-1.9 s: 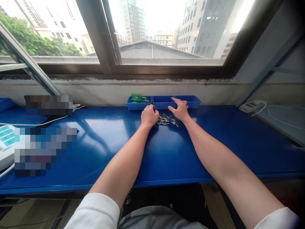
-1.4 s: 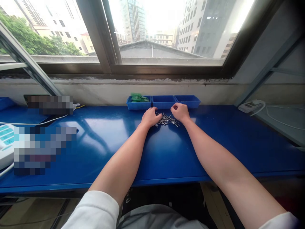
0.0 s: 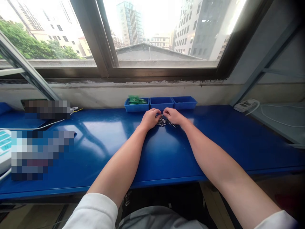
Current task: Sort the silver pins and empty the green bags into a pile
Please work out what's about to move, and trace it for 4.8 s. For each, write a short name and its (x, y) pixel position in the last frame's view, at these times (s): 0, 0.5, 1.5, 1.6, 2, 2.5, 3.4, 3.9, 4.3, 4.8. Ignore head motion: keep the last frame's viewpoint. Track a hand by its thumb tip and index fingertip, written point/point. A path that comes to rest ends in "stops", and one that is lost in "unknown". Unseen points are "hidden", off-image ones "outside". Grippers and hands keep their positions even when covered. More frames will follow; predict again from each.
silver pin: hidden hidden hidden hidden hidden (162, 112) (160, 110) (177, 98) hidden hidden
left hand: (161, 115)/(162, 114) (160, 112)/(160, 112) (166, 125)/(160, 114) (167, 126)/(161, 114) (167, 123)/(162, 113) (164, 115)/(162, 113) (158, 111)/(159, 112) (154, 114)/(154, 109) (162, 116)/(156, 109) (167, 124)/(161, 111)
right hand: (165, 114)/(164, 115) (162, 112)/(160, 110) (166, 115)/(169, 116) (167, 116)/(169, 116) (166, 111)/(167, 114) (163, 109)/(163, 109) (162, 109)/(161, 108) (174, 107)/(179, 98) (173, 107)/(176, 102) (167, 120)/(169, 118)

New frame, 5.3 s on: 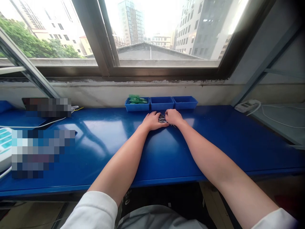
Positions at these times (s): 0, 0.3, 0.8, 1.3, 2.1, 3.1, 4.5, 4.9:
left hand: (168, 125)/(162, 115) (168, 124)/(162, 113) (163, 113)/(162, 114) (162, 114)/(162, 115) (160, 113)/(160, 114) (159, 114)/(157, 113) (161, 117)/(160, 117) (160, 112)/(160, 113)
right hand: (166, 116)/(165, 115) (166, 111)/(165, 111) (163, 109)/(162, 109) (162, 109)/(162, 109) (162, 111)/(159, 109) (163, 114)/(167, 101) (162, 115)/(162, 117) (162, 108)/(163, 114)

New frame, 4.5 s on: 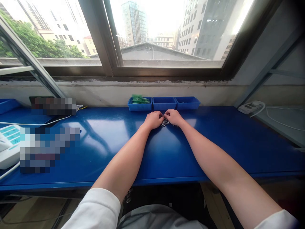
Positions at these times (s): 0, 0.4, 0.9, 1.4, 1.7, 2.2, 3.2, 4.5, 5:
silver pin: hidden (163, 110) (162, 110) (168, 100) (174, 99) hidden hidden hidden hidden
left hand: (163, 117)/(162, 117) (162, 112)/(163, 113) (161, 111)/(161, 112) (158, 111)/(157, 108) (156, 113)/(155, 111) (159, 114)/(156, 112) (164, 117)/(162, 115) (161, 111)/(159, 108) (163, 115)/(159, 113)
right hand: (165, 115)/(164, 116) (165, 108)/(166, 114) (165, 107)/(165, 110) (169, 108)/(170, 100) (172, 110)/(175, 100) (173, 110)/(177, 101) (167, 115)/(167, 117) (169, 108)/(169, 104) (166, 112)/(168, 103)

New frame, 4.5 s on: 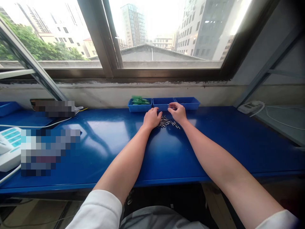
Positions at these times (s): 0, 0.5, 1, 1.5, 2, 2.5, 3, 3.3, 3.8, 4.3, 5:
silver pin: hidden hidden hidden hidden hidden (163, 113) (162, 111) (162, 112) (167, 103) hidden hidden
left hand: (162, 112)/(159, 109) (163, 116)/(160, 114) (165, 116)/(161, 115) (162, 116)/(161, 117) (162, 115)/(162, 118) (163, 115)/(164, 115) (162, 113)/(162, 114) (163, 113)/(162, 113) (160, 115)/(158, 114) (167, 118)/(161, 114) (173, 128)/(173, 121)
right hand: (169, 108)/(169, 105) (166, 113)/(168, 104) (168, 112)/(169, 101) (164, 116)/(166, 117) (165, 115)/(164, 118) (165, 112)/(163, 114) (163, 111)/(163, 113) (164, 111)/(164, 112) (167, 112)/(167, 103) (168, 111)/(167, 105) (168, 105)/(166, 109)

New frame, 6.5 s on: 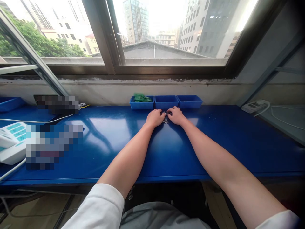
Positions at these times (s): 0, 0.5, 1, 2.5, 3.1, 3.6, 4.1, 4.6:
silver pin: hidden hidden (165, 108) (176, 100) hidden hidden hidden hidden
left hand: (164, 113)/(163, 113) (165, 112)/(165, 110) (164, 110)/(167, 108) (165, 112)/(161, 110) (169, 117)/(164, 113) (168, 117)/(164, 112) (165, 112)/(163, 107) (162, 110)/(164, 112)
right hand: (168, 114)/(166, 113) (168, 111)/(166, 111) (166, 111)/(165, 109) (178, 107)/(177, 101) (172, 112)/(174, 112) (169, 119)/(172, 117) (167, 111)/(165, 111) (166, 110)/(166, 112)

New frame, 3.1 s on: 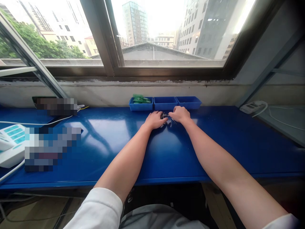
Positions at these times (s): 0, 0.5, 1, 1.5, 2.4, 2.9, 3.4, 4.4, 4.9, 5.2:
silver pin: hidden hidden hidden (164, 111) (179, 99) hidden hidden hidden hidden hidden
left hand: (168, 118)/(164, 114) (167, 118)/(163, 113) (164, 113)/(163, 108) (162, 111)/(163, 113) (160, 111)/(160, 110) (166, 115)/(163, 113) (166, 116)/(164, 115) (166, 116)/(164, 116) (166, 115)/(164, 112) (166, 113)/(165, 114)
right hand: (171, 113)/(173, 113) (168, 120)/(171, 118) (166, 112)/(164, 112) (165, 111)/(166, 113) (176, 108)/(179, 100) (174, 110)/(176, 103) (167, 116)/(167, 116) (168, 114)/(169, 115) (169, 109)/(167, 111) (166, 107)/(168, 111)

